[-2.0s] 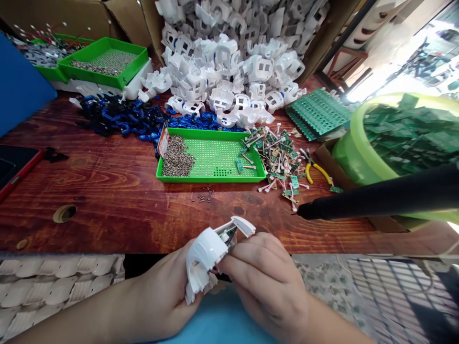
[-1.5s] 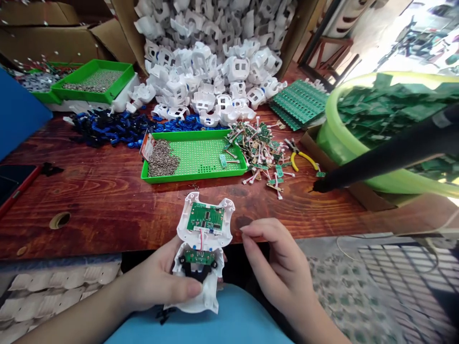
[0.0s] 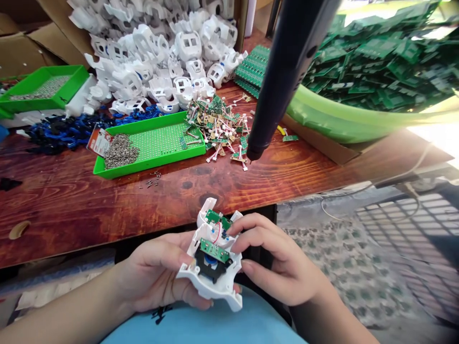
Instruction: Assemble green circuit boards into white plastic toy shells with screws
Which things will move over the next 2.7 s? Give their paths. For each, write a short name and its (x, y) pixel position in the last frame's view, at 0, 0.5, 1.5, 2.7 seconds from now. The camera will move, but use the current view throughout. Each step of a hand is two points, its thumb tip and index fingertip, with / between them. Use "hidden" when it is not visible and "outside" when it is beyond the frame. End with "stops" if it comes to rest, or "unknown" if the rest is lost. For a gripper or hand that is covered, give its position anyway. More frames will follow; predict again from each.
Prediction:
white toy shell with fitted circuit boards: (214, 253) (208, 253) (205, 257) (209, 243)
left hand: (198, 269)/(235, 245) (191, 275)/(226, 246) (189, 302)/(215, 228) (189, 282)/(184, 225)
right hand: (243, 265)/(234, 254) (240, 264)/(228, 254) (229, 258)/(220, 258) (207, 259)/(191, 235)

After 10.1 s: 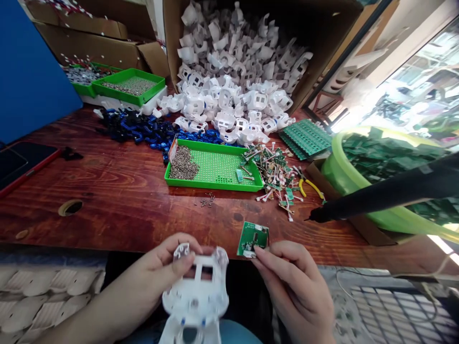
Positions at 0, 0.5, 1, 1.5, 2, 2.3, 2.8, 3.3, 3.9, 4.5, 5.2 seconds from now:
white plastic toy shell: (195, 301) (196, 297) (192, 290) (194, 289) (193, 288) (188, 286) (184, 283) (185, 286) (182, 284) (189, 282) (195, 283)
square green circuit board: (253, 240) (201, 266) (200, 259) (199, 258) (200, 255) (197, 255) (193, 256) (191, 259) (187, 257) (191, 263) (198, 264)
left hand: (199, 252)/(201, 254) (193, 243)/(209, 239) (190, 241)/(206, 235) (188, 242)/(203, 231) (188, 257)/(199, 235) (191, 253)/(197, 235) (195, 254)/(196, 242) (195, 261)/(192, 246) (191, 257)/(188, 247) (197, 268)/(192, 247) (207, 273)/(203, 250)
right hand: (265, 262)/(257, 251) (210, 281)/(203, 280) (210, 275)/(204, 276) (209, 274)/(203, 273) (208, 272)/(200, 272) (202, 276)/(195, 270) (199, 278)/(191, 270) (207, 274)/(205, 253) (219, 265)/(222, 246) (216, 270)/(211, 268) (210, 282)/(204, 261)

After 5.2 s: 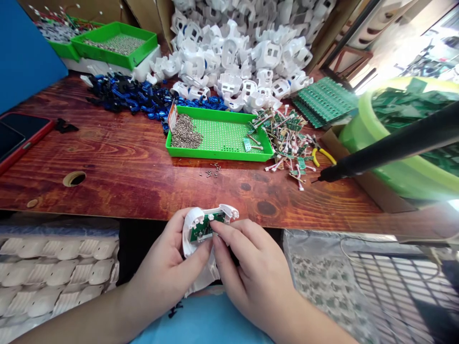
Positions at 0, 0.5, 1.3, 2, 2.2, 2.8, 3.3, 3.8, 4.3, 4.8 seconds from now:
white plastic toy shell: (204, 244) (186, 249) (137, 251) (133, 253) (121, 244) (192, 229) (210, 233) (213, 234) (216, 236) (216, 239)
square green circuit board: (207, 226) (189, 211) (128, 225) (117, 222) (96, 210) (184, 197) (207, 203) (212, 203) (215, 205) (216, 208)
small blue plastic button: hidden hidden hidden hidden (113, 124) (209, 232) (213, 237) (214, 238) (216, 241) (214, 245)
left hand: (216, 234)/(211, 214) (185, 238)/(197, 221) (129, 254)/(157, 230) (115, 264)/(150, 223) (106, 255)/(131, 211) (186, 232)/(193, 199) (214, 254)/(215, 200) (223, 244)/(215, 199) (223, 244)/(217, 202) (225, 242)/(222, 217)
right hand: (220, 242)/(212, 224) (261, 187)/(256, 177) (144, 117)/(147, 110) (118, 115)/(122, 110) (114, 118)/(103, 121) (215, 245)/(210, 238) (221, 242)/(217, 239) (221, 241)/(224, 236) (222, 240)/(220, 229) (252, 239)/(250, 224)

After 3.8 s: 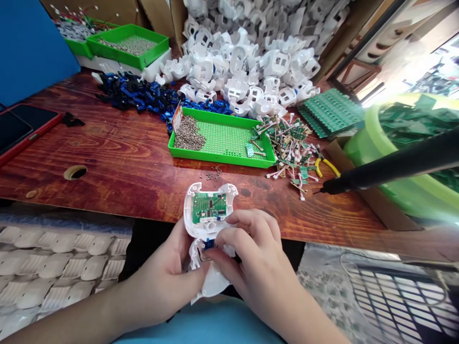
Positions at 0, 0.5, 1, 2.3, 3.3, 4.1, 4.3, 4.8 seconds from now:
white plastic toy shell: (209, 239) (211, 241) (211, 244) (226, 197) (221, 194) stops
square green circuit board: (209, 207) (212, 209) (213, 212) (225, 179) (220, 179) stops
small blue plastic button: (209, 244) (210, 247) (208, 250) (224, 202) (219, 203) stops
narrow green circuit board with ribbon wire: (250, 150) (250, 150) (250, 150) hidden (236, 268) (230, 266) (230, 264) (221, 261)
left hand: (218, 251)/(213, 203) (218, 250)/(215, 206) (220, 249)/(219, 222) (227, 202)/(209, 167) (217, 257)/(245, 254) (204, 257)/(229, 264) (205, 257)/(227, 262) (207, 280)/(226, 239)
right hand: (216, 247)/(220, 242) (217, 246)/(215, 234) (248, 248)/(247, 232) (260, 134)/(257, 126) (239, 276)/(254, 271) (238, 266)/(241, 266) (242, 267)/(243, 258) (244, 268)/(239, 270)

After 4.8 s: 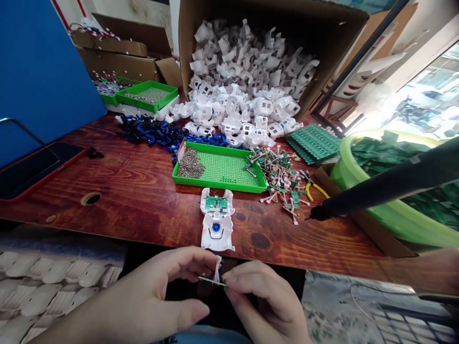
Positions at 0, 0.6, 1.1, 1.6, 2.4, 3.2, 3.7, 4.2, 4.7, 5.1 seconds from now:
narrow green circuit board with ribbon wire: (213, 282) (211, 286) (236, 248) (251, 224) (256, 225) (228, 271) (225, 275) (218, 272) (216, 269) (216, 268)
black plastic bracket: hidden hidden hidden (148, 149) (166, 186) (209, 261) (209, 270) (206, 271) (204, 268) (203, 265)
left hand: (201, 306)/(220, 263) (196, 306)/(215, 258) (156, 154)/(155, 150) (153, 155)/(151, 150) (166, 193)/(164, 191) (223, 271)/(219, 261) (214, 279)/(218, 271) (215, 279)/(223, 255) (209, 276)/(221, 248) (207, 277)/(218, 248)
right hand: (236, 293)/(228, 290) (225, 291)/(228, 285) unknown

